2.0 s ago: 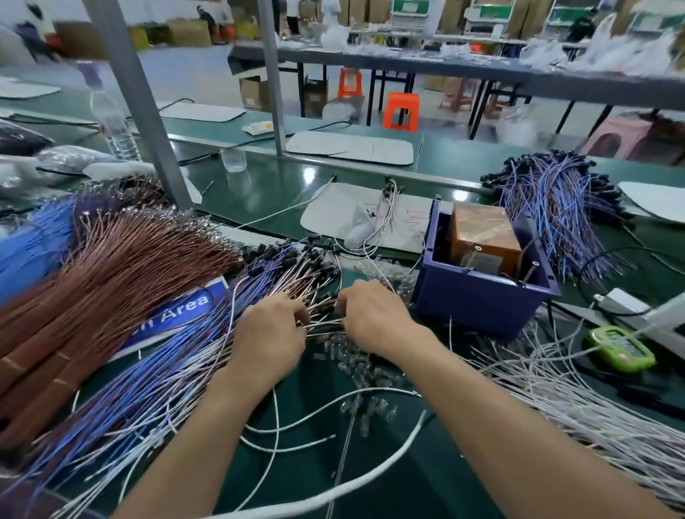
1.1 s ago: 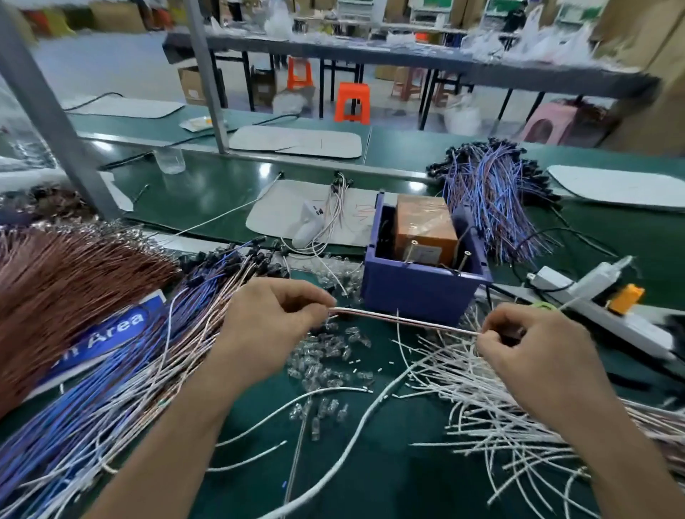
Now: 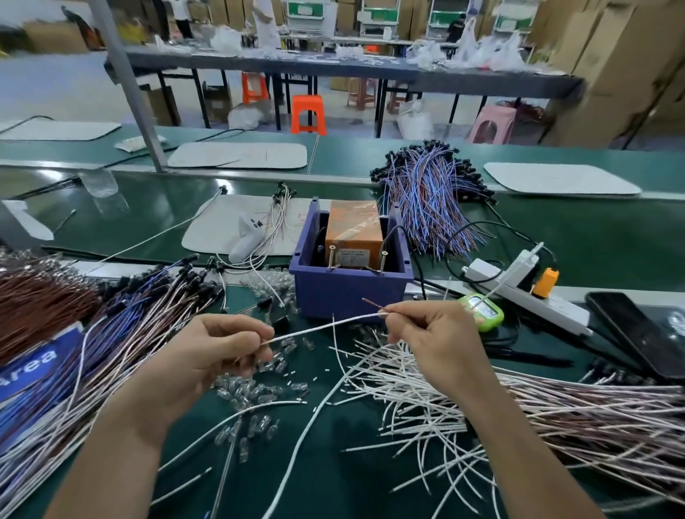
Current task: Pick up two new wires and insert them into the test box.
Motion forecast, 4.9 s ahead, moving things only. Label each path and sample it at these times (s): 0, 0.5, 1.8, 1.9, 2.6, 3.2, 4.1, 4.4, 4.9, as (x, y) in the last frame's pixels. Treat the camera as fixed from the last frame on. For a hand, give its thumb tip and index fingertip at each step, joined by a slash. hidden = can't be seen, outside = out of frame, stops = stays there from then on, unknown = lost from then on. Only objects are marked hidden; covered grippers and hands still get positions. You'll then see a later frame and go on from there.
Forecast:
white and brown wire pair with black socket: (348, 320) (337, 313) (333, 313) (331, 314) (377, 314) (381, 302) (380, 305) (379, 306) (371, 296)
left hand: (268, 356)/(270, 341) (204, 302)/(207, 294) (319, 328)/(325, 303) (333, 321)/(334, 302) (297, 271)/(313, 271) (318, 269)/(316, 277) (317, 266)/(320, 275) (318, 266)/(322, 275) (295, 254)/(298, 265)
right hand: (390, 315)/(380, 317) (384, 317)/(377, 329) (338, 303)/(326, 317) (338, 306)/(323, 319) (409, 276)/(411, 278) (407, 273)/(411, 272) (397, 271)/(405, 275) (394, 269)/(401, 275) (404, 288)/(411, 291)

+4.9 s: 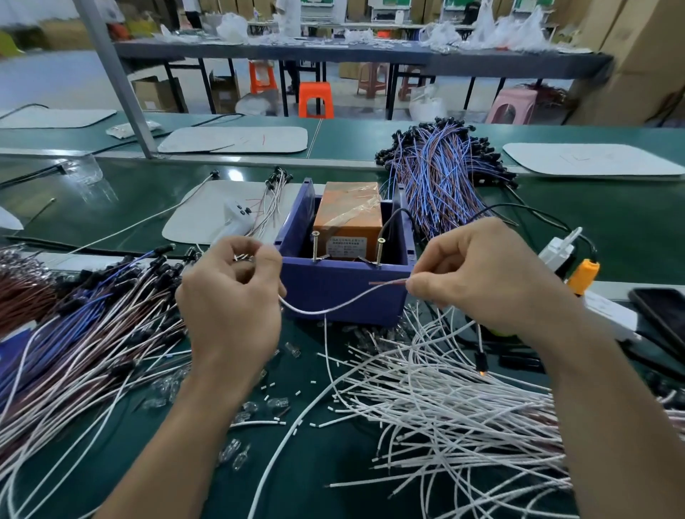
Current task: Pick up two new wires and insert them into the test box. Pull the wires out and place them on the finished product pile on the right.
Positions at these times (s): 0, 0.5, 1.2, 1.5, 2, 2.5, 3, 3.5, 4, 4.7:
white and brown wire pair with black socket: (364, 294) (392, 316) (371, 337) (393, 333) (537, 375) (587, 405) hidden hidden hidden hidden
left hand: (267, 242)/(272, 256) (264, 249)/(264, 257) (379, 330)/(391, 327) (355, 320)/(360, 321) (465, 341)/(470, 342) (456, 379)/(464, 374) (468, 393)/(473, 373) (483, 452)/(497, 378) (441, 368)/(436, 345) (155, 351)/(154, 343)
right hand: (405, 285)/(415, 288) (433, 315)/(462, 335) (374, 342)/(382, 350) (409, 358)/(415, 368) (605, 401)/(595, 401) outside (545, 498)/(555, 369) (547, 447)/(557, 393) (499, 437)/(497, 361) (224, 355)/(189, 345)

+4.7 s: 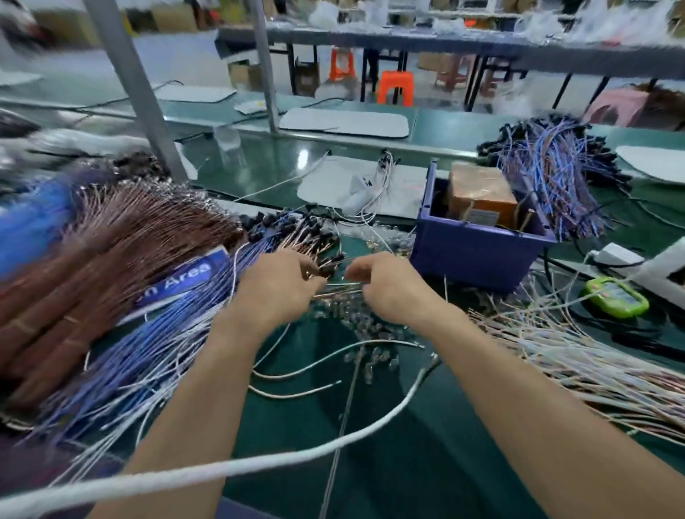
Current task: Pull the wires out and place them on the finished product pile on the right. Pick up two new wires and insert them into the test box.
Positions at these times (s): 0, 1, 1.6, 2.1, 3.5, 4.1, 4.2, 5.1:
white and brown wire pair with black socket: (337, 285) (370, 199) (487, 257) (489, 285) (468, 283) (471, 285) (473, 290) (484, 306)
left hand: (322, 277)/(318, 272) (316, 231)/(322, 224) (460, 256)/(469, 250) (456, 290)/(464, 288) (383, 257)/(394, 242) (425, 255)/(425, 246) (427, 257)/(437, 251) (454, 224)/(466, 220)
right hand: (373, 289)/(344, 278) (431, 180)/(420, 184) (516, 268)/(505, 262) (520, 288)/(515, 286) (515, 298)/(512, 309) (510, 303)/(505, 313) (506, 306)/(501, 318) (541, 232)/(547, 240)

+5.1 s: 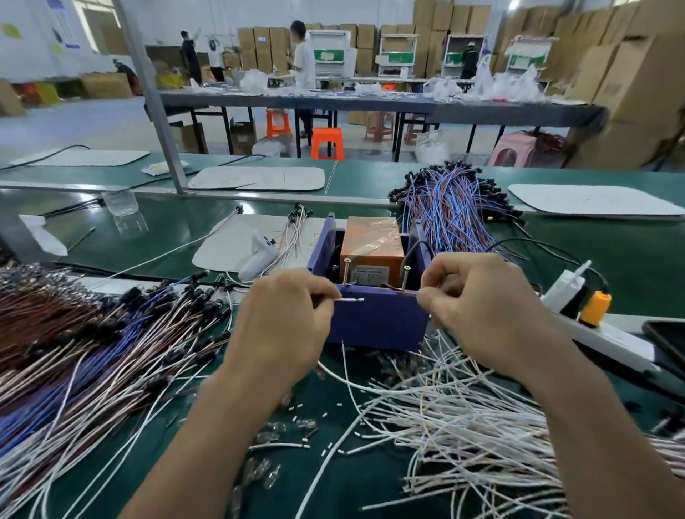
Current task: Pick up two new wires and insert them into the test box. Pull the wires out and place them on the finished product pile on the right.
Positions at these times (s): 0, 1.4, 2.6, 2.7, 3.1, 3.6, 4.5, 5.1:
white and brown wire pair with black socket: (369, 387) (387, 363) (363, 360) (354, 360) (422, 380) (535, 427) (651, 449) hidden
left hand: (330, 291)/(343, 285) (323, 276)/(323, 278) (248, 258)/(235, 229) (341, 292)/(349, 274) (389, 374)/(406, 367) (528, 433)/(573, 349) (524, 435)/(531, 426) (412, 378)/(428, 372)
right hand: (419, 292)/(423, 302) (430, 285)/(438, 299) (384, 330)/(391, 351) (374, 338)/(382, 351) (444, 387)/(447, 382) (531, 421)/(532, 427) outside outside/(646, 447)

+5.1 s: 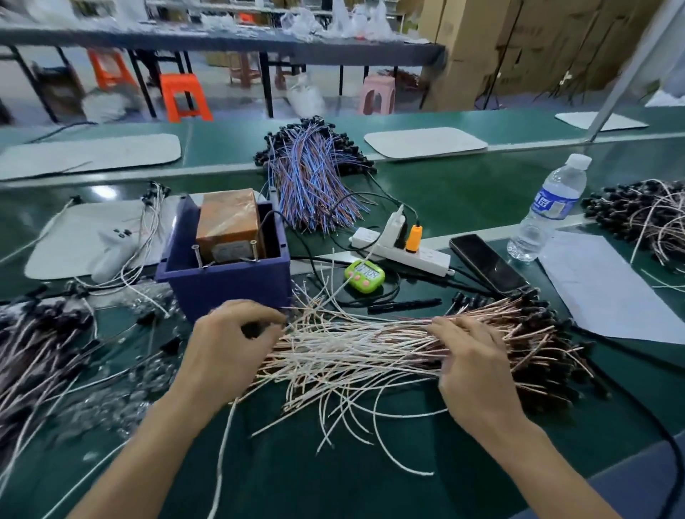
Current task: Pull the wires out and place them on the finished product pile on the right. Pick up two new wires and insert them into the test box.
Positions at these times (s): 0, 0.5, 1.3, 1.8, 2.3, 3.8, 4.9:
white and brown wire pair with black socket: hidden hidden (65, 365) (36, 310) (90, 304) (241, 310) (228, 317)
left hand: (276, 330)/(286, 322) (142, 374)/(152, 370) (41, 380)/(47, 347) (24, 353)/(27, 338) (30, 339)/(23, 302) (191, 341)/(196, 328) (81, 369)/(99, 338)
right hand: (458, 365)/(433, 326) (230, 360)/(199, 349) (119, 334)/(95, 326) (63, 286)/(46, 304) (173, 307)/(140, 316) (271, 307)/(272, 311) (296, 304)/(291, 307)

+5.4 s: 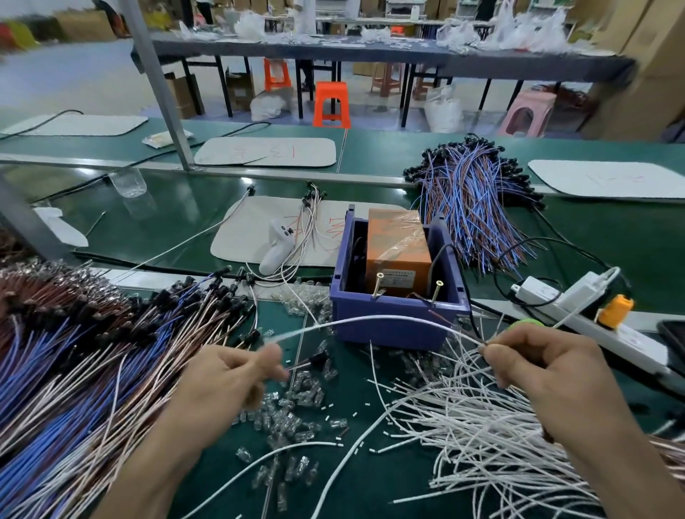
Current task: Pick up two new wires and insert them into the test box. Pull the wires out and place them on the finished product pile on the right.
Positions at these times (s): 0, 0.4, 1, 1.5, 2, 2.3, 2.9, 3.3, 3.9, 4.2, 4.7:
white and brown wire pair with black socket: (407, 319) (415, 363) (411, 363) (407, 413) (411, 411) (413, 410) (403, 395) (396, 384) (518, 415) (645, 442) (617, 435)
left hand: (280, 345)/(286, 367) (347, 343)/(359, 387) (294, 320)/(319, 337) (344, 330)/(355, 322) (355, 330)/(359, 350) (360, 331)/(363, 351) (287, 327)/(292, 343) (385, 372)/(382, 363) (459, 390)/(447, 405) (548, 399)/(543, 420) (509, 398)/(516, 413)
right hand: (480, 356)/(479, 355) (461, 374)/(465, 386) (469, 368)/(465, 364) (468, 309)/(465, 311) (467, 304)/(467, 316) (473, 303)/(472, 317) (454, 384)/(494, 425) (398, 370)/(410, 381) (531, 454)/(611, 465) outside outside

